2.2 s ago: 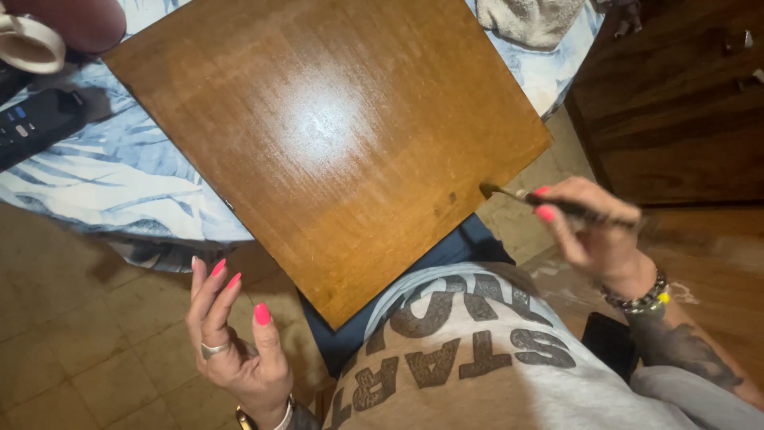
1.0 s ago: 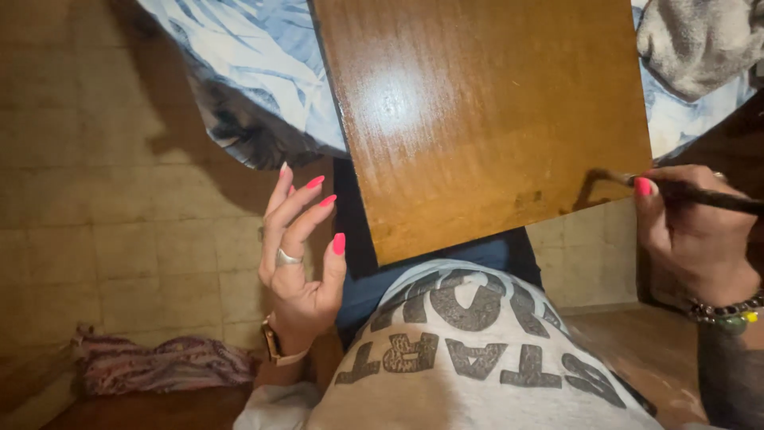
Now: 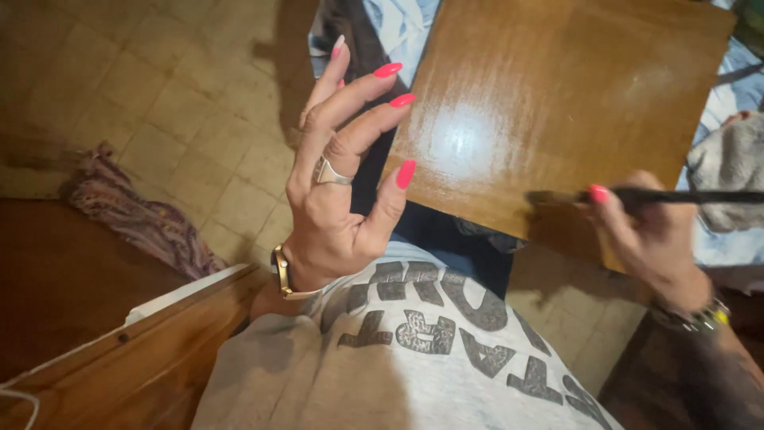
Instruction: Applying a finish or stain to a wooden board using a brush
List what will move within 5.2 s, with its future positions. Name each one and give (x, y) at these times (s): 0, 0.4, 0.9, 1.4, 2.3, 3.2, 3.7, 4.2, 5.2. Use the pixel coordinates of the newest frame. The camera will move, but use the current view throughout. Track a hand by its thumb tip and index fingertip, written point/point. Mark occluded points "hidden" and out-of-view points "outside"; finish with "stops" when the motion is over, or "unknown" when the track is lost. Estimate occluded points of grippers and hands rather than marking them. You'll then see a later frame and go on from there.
long black-handled paintbrush: (651, 196) (558, 197) (602, 229) (514, 185) (535, 142) (506, 107) (683, 155) (549, 93) (687, 126)
left hand: (402, 160)/(402, 102) (359, 169)/(357, 108) (335, 172)/(336, 113) (333, 168)/(339, 109) (316, 96)/(310, 47) (314, 88)/(312, 42) (329, 88)/(332, 44) (342, 78)/(344, 38) (377, 77)/(378, 37)
right hand: (599, 190)/(608, 202) (507, 202)/(527, 201) (518, 221)/(529, 222) (438, 198)/(453, 201) (476, 146)/(481, 147) (431, 118)/(439, 122) (605, 160)/(615, 168) (474, 103)/(473, 112) (579, 133)/(587, 142)

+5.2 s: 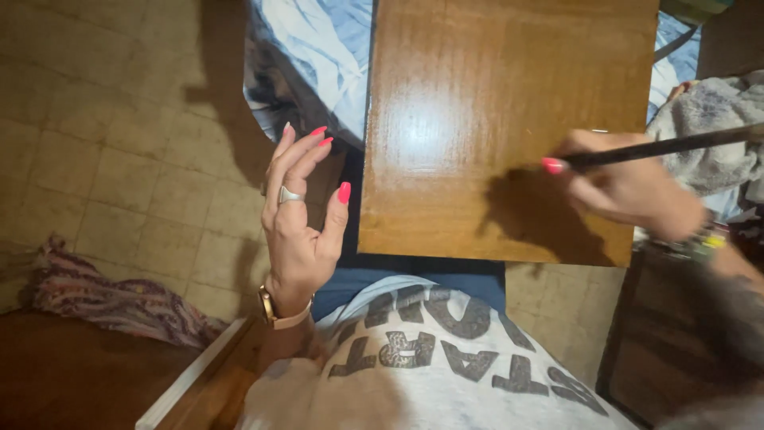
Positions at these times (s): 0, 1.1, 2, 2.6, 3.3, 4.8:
long black-handled paintbrush: (651, 149) (532, 119) (490, 93) (668, 58) outside outside
left hand: (337, 184)/(327, 145) (368, 149)/(359, 106) (360, 144)/(352, 103) (356, 146)/(348, 103) (352, 144)/(345, 104) (333, 150)/(322, 105)
right hand: (548, 168)/(557, 172) (509, 148)/(519, 148) (473, 115)/(488, 119) (613, 87)/(611, 91) outside outside

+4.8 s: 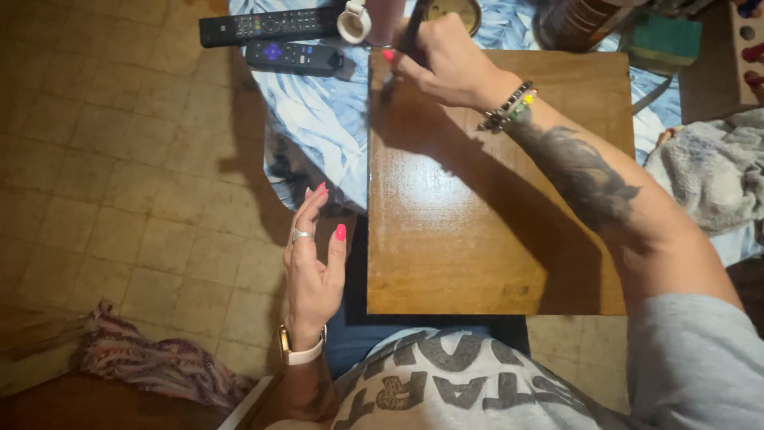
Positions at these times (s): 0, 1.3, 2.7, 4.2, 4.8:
long black-handled paintbrush: (408, 38) (521, 72) (418, 43) (586, 61) (541, 69)
left hand: (335, 231)/(324, 195) (362, 189)/(357, 153) (350, 140)/(354, 107) (338, 141)/(344, 106) (345, 142)/(348, 108)
right hand: (395, 54)/(413, 64) (488, 85)/(506, 94) (401, 59)/(420, 73) (558, 75)/(573, 81) (505, 84)/(521, 98)

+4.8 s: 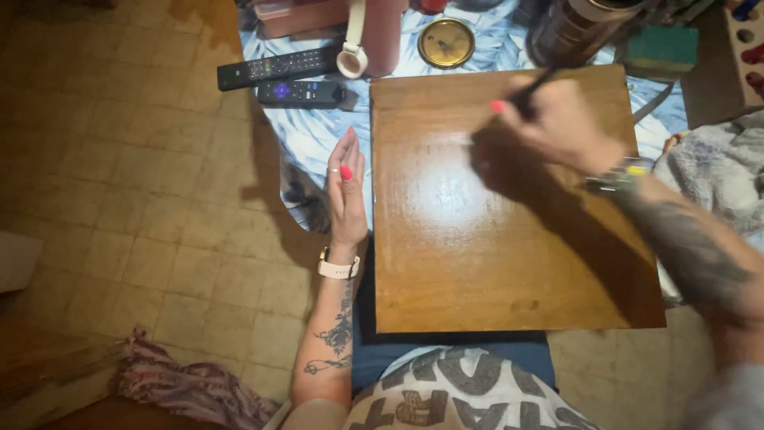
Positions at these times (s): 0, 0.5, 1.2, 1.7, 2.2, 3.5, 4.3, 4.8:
long black-handled paintbrush: (529, 91) (406, 101) (668, 154) (696, 264) (688, 352) (743, 343) (680, 220) (454, 146)
left hand: (345, 171)/(348, 139) (348, 170)/(350, 139) (345, 165)/(358, 134) (347, 165)/(363, 138) (595, 253)/(604, 197) (604, 212)/(629, 177) (547, 171)/(506, 169) (436, 210)/(447, 192)
right hand: (495, 106)/(513, 118) (397, 121)/(415, 132) (657, 147)/(629, 168) (595, 277)/(573, 264) (584, 313)/(572, 307) (629, 313)/(614, 305) (597, 230)/(586, 220) (440, 167)/(451, 164)

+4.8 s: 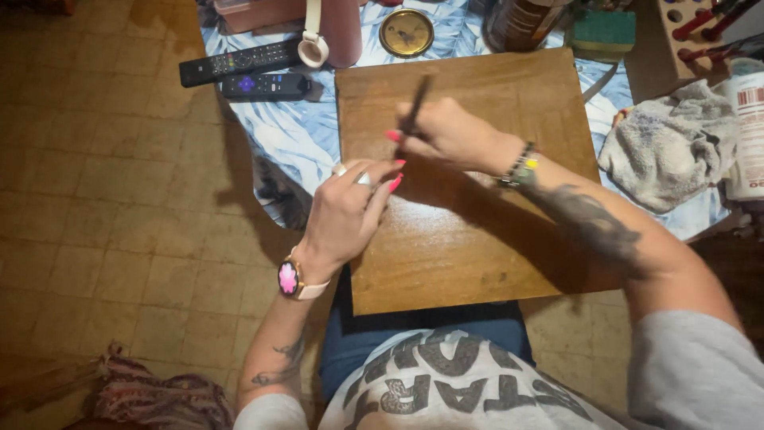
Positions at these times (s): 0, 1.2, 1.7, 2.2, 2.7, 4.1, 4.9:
long black-handled paintbrush: (409, 122) (519, 81) (398, 102) (590, 75) (376, 77) (540, 44) (604, 72)
left hand: (393, 182)/(402, 163) (389, 232)/(394, 217) (376, 240)/(380, 226) (379, 240)/(383, 227) (369, 244)/(373, 231) (397, 241)/(401, 228) (388, 245)/(392, 232)
right hand: (397, 143)/(409, 141) (468, 116)/(475, 118) (383, 121)/(398, 127) (561, 90)/(575, 91) (355, 104)/(373, 116) (513, 51)/(525, 63) (575, 97)/(601, 108)

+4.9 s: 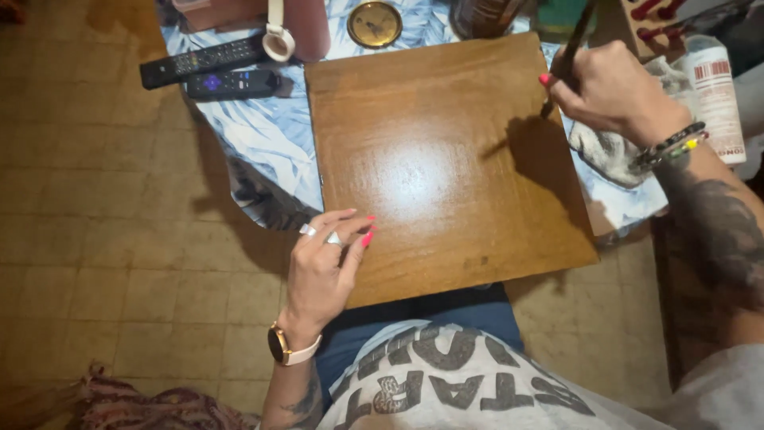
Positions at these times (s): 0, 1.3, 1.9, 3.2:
long black-handled paintbrush: (569, 54) (507, 106) (569, 109) (625, 125)
left hand: (366, 235)/(370, 223) (347, 253)/(349, 239) (346, 253)/(348, 237) (342, 255)/(346, 243)
right hand: (543, 79)/(569, 90) (486, 139)/(487, 134) (519, 134)/(524, 141) (568, 150)/(576, 158)

